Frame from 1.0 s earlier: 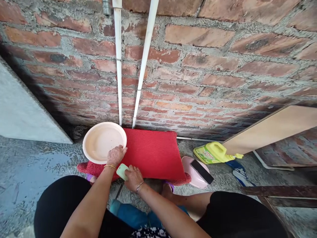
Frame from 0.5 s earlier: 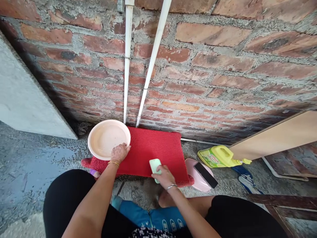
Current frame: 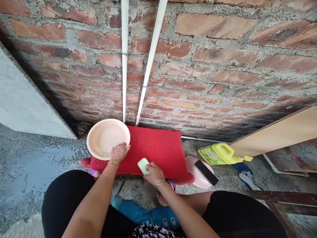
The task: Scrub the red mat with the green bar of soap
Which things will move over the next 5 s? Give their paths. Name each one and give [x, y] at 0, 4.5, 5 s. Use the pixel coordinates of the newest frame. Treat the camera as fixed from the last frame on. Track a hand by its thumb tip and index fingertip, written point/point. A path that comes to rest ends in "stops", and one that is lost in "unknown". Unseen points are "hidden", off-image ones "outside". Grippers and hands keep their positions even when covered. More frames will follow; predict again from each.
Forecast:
pale green soap bar: [144, 166] hidden [137, 133]

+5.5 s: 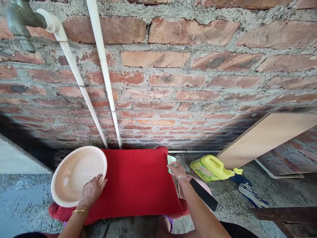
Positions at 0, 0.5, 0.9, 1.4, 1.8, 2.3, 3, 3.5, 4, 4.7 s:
pale green soap bar: [171, 163] [152, 170] [112, 172] [127, 183] [142, 193] [172, 206] [116, 205] [148, 211] [107, 182] [155, 178]
right hand: [168, 166]/[169, 165] [148, 174]/[150, 173] [111, 182]/[113, 175] unknown

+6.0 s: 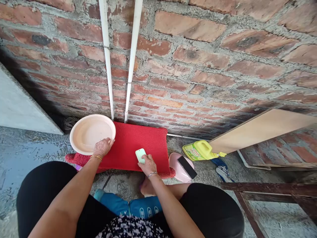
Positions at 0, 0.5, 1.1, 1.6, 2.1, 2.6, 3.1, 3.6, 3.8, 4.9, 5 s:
pale green soap bar: [141, 155] [144, 160] [165, 166] [120, 133] [127, 129] [126, 126] [125, 124] [146, 124] [166, 129] [166, 138] [156, 136]
right hand: [141, 164]/[142, 159] [142, 168]/[144, 163] [162, 171]/[163, 169] [117, 140]/[119, 137] [125, 134]/[126, 131] unknown

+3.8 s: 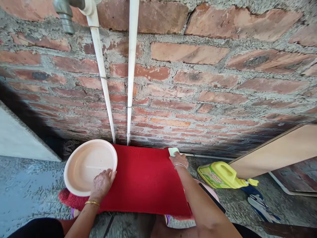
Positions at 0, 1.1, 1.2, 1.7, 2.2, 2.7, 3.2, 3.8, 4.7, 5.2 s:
pale green soap bar: [174, 152] [175, 164] [163, 162] [132, 161] [151, 167] [127, 164] [134, 170] [144, 177] [139, 193] [123, 207]
right hand: [169, 156]/[171, 154] [171, 167]/[174, 166] [159, 166]/[163, 164] [132, 170]/[133, 163] [149, 172]/[151, 169] [126, 173]/[128, 167] unknown

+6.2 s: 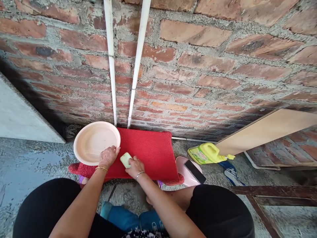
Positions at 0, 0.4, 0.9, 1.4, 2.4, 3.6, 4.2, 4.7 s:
pale green soap bar: [126, 160] [179, 167] [150, 172] [137, 167] [126, 156] [168, 160] [163, 151] [168, 154]
right hand: [127, 171]/[128, 165] [172, 169]/[175, 171] [151, 183]/[151, 178] [138, 178]/[139, 174] [124, 165]/[127, 161] [167, 167]/[168, 163] [160, 156]/[163, 153] [163, 156]/[167, 157]

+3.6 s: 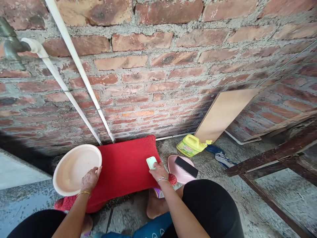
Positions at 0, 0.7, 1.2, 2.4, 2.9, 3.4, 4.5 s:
pale green soap bar: [152, 163] [146, 156] [151, 158] [121, 157] [138, 153] [130, 151] [136, 146]
right hand: [151, 171]/[153, 167] [144, 162]/[147, 159] [147, 161]/[151, 161] [119, 162]/[123, 160] [136, 157]/[140, 155] [126, 155]/[130, 154] [133, 150]/[137, 149]

